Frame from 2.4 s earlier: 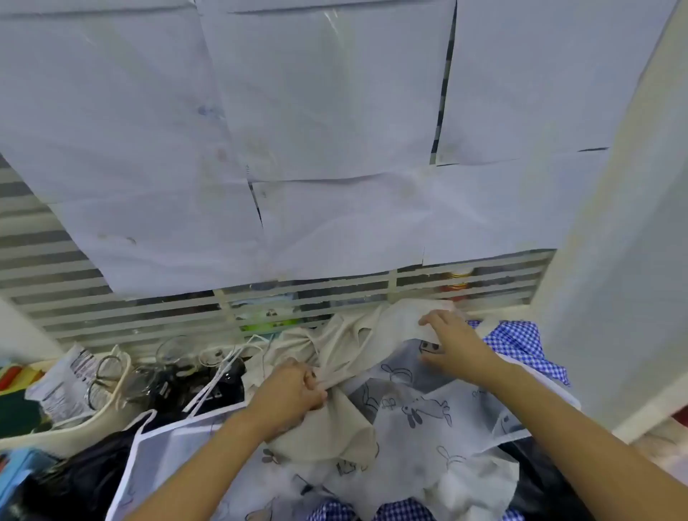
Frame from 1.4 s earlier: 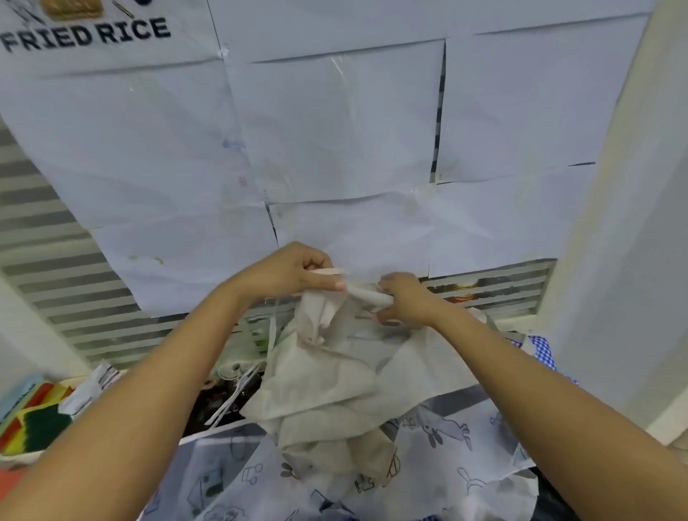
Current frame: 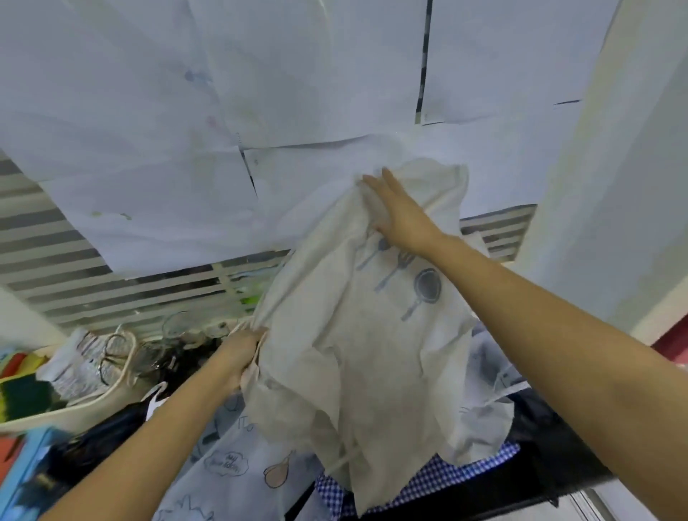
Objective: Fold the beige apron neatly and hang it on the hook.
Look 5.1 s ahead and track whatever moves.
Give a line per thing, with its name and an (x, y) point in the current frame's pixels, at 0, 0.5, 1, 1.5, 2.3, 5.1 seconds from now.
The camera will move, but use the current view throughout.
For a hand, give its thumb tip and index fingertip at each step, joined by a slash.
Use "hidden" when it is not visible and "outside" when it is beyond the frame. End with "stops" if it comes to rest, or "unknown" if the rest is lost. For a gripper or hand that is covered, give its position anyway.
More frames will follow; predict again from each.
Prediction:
beige apron with utensil print: (371, 333) (343, 365) (380, 359) (370, 385) (390, 335) (384, 297)
left hand: (271, 334)/(280, 339) (279, 385)/(281, 384) (256, 396)/(241, 406) (316, 438)/(314, 416) (324, 335)/(321, 294) unknown
right hand: (381, 224)/(371, 177) (405, 367)/(438, 382) (535, 326)/(531, 309) (399, 503)/(381, 428) (463, 306)/(482, 309) (617, 273)/(604, 284)

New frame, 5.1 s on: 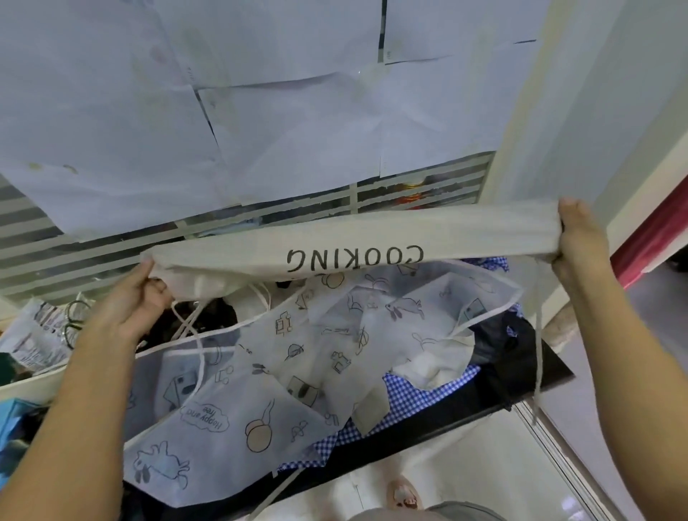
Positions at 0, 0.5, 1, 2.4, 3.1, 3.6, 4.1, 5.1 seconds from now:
beige apron with utensil print: (355, 242) (350, 376) (329, 379) (364, 353) (376, 316) (361, 298) (364, 309) (359, 305)
right hand: (562, 200)/(551, 211) (533, 349)/(540, 355) (384, 305)/(384, 295) (395, 286)/(400, 288) (401, 224)/(404, 213) (370, 215)/(367, 202) (494, 301)/(490, 327) (503, 233)/(493, 232)

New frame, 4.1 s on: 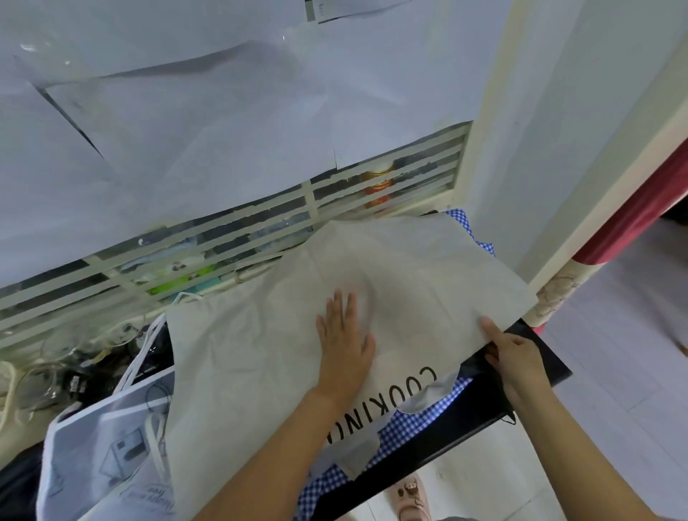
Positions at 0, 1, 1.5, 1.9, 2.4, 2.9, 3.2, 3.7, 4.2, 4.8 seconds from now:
beige apron with utensil print: (333, 338) (325, 339) (265, 382) (271, 381) (278, 388) (286, 385) (285, 392) (284, 392) (296, 393) (294, 395)
left hand: (374, 332)/(351, 291) (385, 376)/(372, 334) (175, 369)/(220, 369) (189, 377)/(179, 367) (203, 377)/(195, 373) (310, 344)/(282, 344) (273, 335)/(277, 341) (99, 421)/(42, 446) (323, 296)/(322, 260) (231, 262)/(221, 257)
right hand: (483, 314)/(481, 342) (491, 245)/(479, 245) (239, 481)/(247, 474) (341, 465)/(287, 426) (371, 437)/(350, 410) (337, 327)/(341, 319) (335, 341)/(346, 332) (324, 314)/(332, 316) (327, 313)/(326, 322) (335, 324)/(338, 330)

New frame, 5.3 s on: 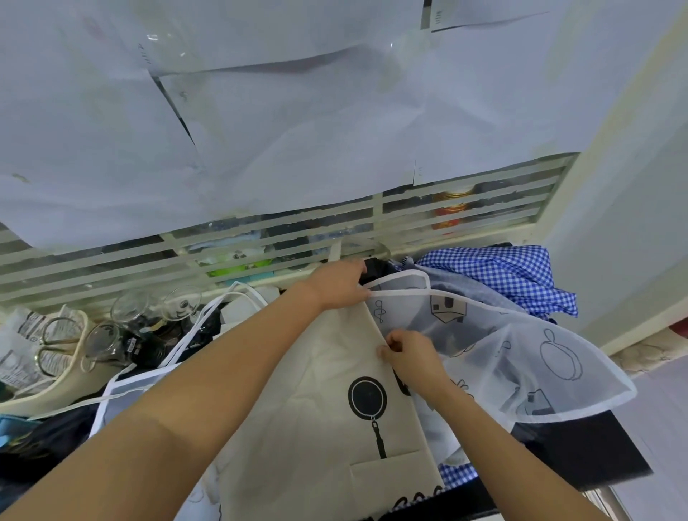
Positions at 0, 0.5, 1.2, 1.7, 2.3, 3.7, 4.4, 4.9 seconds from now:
beige apron with utensil print: (328, 414) (326, 406) (322, 415) (319, 423) (320, 420) (316, 423) (307, 417) (329, 421)
left hand: (369, 283)/(363, 269) (342, 293)/(360, 272) (350, 273)/(345, 278) (334, 288)/(321, 293) (366, 278)/(352, 272) (344, 283)/(344, 288) (344, 283)/(337, 288) (367, 313)/(366, 310)
right hand: (379, 345)/(383, 353) (379, 345)/(382, 355) (380, 349)/(385, 362) (376, 352)/(380, 363) (380, 351)/(384, 358) (377, 360)/(387, 374) (376, 367)/(380, 379) (389, 350)/(386, 359)

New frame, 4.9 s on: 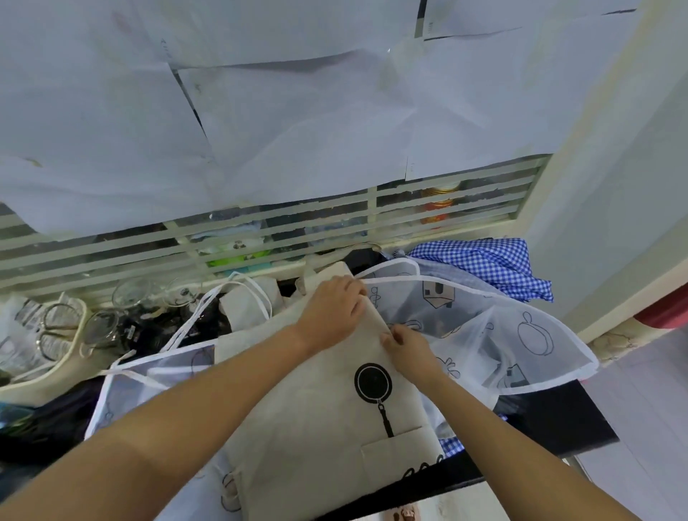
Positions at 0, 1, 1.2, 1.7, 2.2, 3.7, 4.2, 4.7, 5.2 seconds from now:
beige apron with utensil print: (328, 397) (328, 404) (323, 405) (322, 408) (297, 366) (295, 356) (291, 363) (287, 413) (292, 416)
left hand: (364, 296)/(362, 295) (232, 467)/(277, 406) (214, 482)/(260, 418) (252, 511)/(272, 434) (256, 482)/(258, 452) (224, 370)/(216, 378) (327, 457)/(300, 388) (278, 451)/(296, 401) (285, 483)/(281, 436)
right hand: (384, 332)/(380, 341) (409, 407)/(402, 405) (429, 416)/(403, 376) (439, 410)/(366, 404) (370, 346)/(379, 357) (363, 330)/(374, 349) (355, 335)/(353, 340) (340, 426)/(359, 424) (335, 396)/(309, 419)

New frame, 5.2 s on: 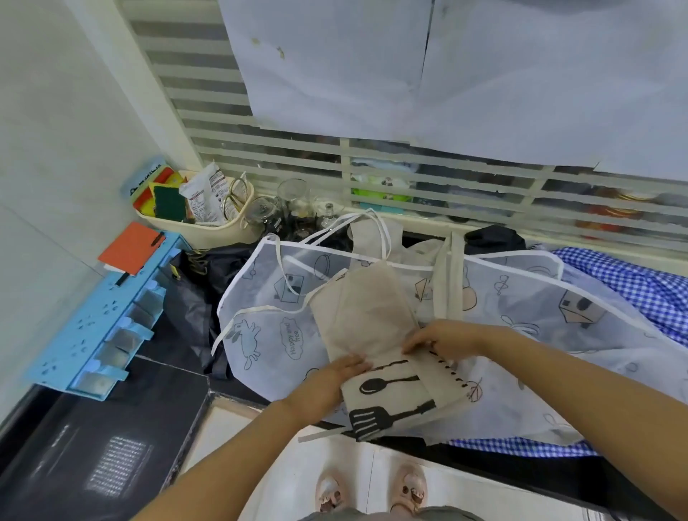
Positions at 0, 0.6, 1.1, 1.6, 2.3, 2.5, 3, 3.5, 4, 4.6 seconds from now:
beige apron with utensil print: (385, 344) (362, 322) (348, 324) (393, 340) (407, 341) (403, 341) (402, 340) (403, 323) (402, 321) (406, 306)
left hand: (360, 391)/(368, 355) (350, 348)/(345, 345) (314, 328)/(312, 339) (331, 296)/(322, 293) (393, 411)/(408, 347) (392, 408)/(407, 347) (388, 397)/(392, 342) (375, 304)/(363, 330) (370, 312)/(355, 314) (379, 302)/(383, 324)
right hand: (431, 345)/(399, 352) (390, 326)/(390, 321) (375, 298)/(383, 299) (404, 315)/(411, 311) (438, 331)/(446, 318) (423, 380)/(412, 335) (440, 359)/(415, 334) (421, 314)/(430, 312) (412, 326)/(393, 299) (402, 331)/(384, 307)

